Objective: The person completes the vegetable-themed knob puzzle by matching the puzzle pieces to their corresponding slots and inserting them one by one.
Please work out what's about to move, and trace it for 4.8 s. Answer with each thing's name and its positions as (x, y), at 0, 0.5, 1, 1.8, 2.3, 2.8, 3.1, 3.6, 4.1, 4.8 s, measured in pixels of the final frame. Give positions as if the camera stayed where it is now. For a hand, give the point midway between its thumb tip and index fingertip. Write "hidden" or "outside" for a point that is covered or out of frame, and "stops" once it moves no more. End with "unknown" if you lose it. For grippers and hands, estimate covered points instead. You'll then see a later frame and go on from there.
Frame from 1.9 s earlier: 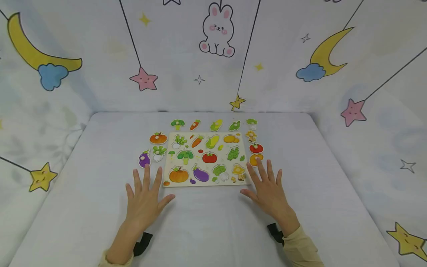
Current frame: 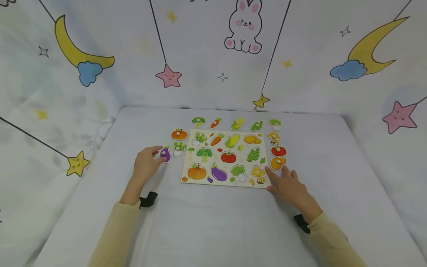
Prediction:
purple eggplant puzzle piece: (165, 154) (165, 155) (165, 155) (215, 174) (220, 175) stops
white radish puzzle piece: (179, 149) (179, 149) (179, 149) (179, 149) (179, 149) (179, 149) (179, 149) (179, 149) (180, 149) (197, 139)
left hand: (164, 154) (165, 153) (165, 154) (212, 170) (218, 173) (205, 159) (180, 147) (178, 149) (180, 149) (195, 138)

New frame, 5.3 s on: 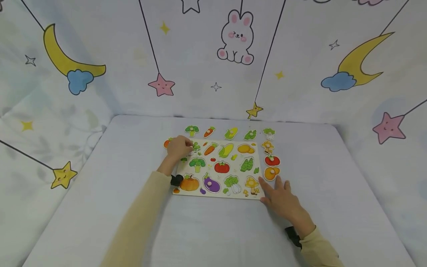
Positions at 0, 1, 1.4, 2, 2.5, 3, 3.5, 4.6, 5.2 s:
orange pumpkin puzzle piece: (171, 143) (173, 144) (173, 144) (181, 165) (190, 182) stops
left hand: (193, 147) (172, 141) (172, 143) (180, 164) (190, 183) (191, 184) (190, 184) (190, 161) (191, 129)

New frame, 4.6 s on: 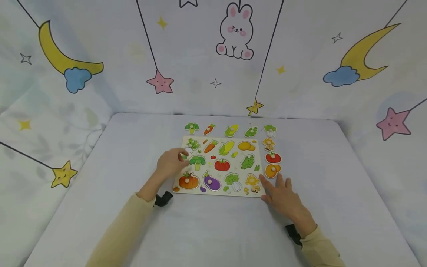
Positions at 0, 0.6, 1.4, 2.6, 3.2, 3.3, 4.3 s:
green broccoli puzzle piece: (191, 128) (192, 128) (193, 127) (198, 162) stops
left hand: (190, 159) (191, 127) (192, 126) (199, 162) (198, 163) (197, 161) (209, 129)

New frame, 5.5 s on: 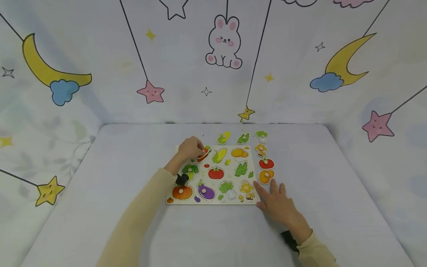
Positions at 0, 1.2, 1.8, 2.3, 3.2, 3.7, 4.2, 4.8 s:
yellow corn puzzle piece: (224, 137) (224, 137) (225, 137) (226, 136) (221, 154) stops
left hand: (205, 153) (210, 145) (227, 135) (226, 136) (221, 154) (222, 155) (222, 154) (187, 156)

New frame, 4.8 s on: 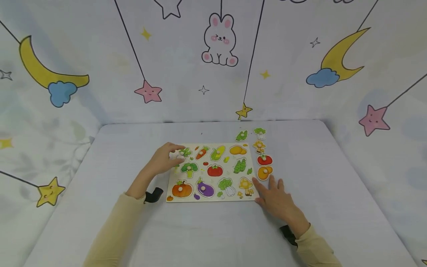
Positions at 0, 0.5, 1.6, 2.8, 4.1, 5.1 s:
golden potato puzzle piece: (266, 173) (266, 173) (264, 172) (236, 149) stops
left hand: (185, 154) (175, 172) unknown

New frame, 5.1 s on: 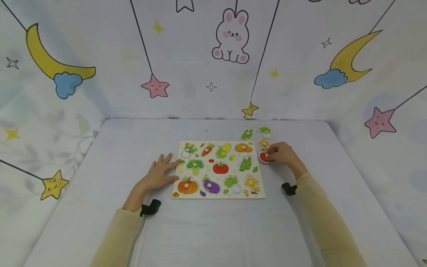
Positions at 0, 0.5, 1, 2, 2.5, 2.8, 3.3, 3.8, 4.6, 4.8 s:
red tomato puzzle piece: (267, 156) (234, 164) (221, 167) stops
yellow mushroom puzzle piece: (265, 144) (265, 144) (265, 144) (265, 145) (265, 145) (265, 146) (264, 147) (255, 173) (253, 184) (252, 184)
right hand: (268, 157) (235, 164) (222, 167) (243, 149) (265, 145) (265, 145) (266, 146) (256, 173) (252, 186) (252, 186)

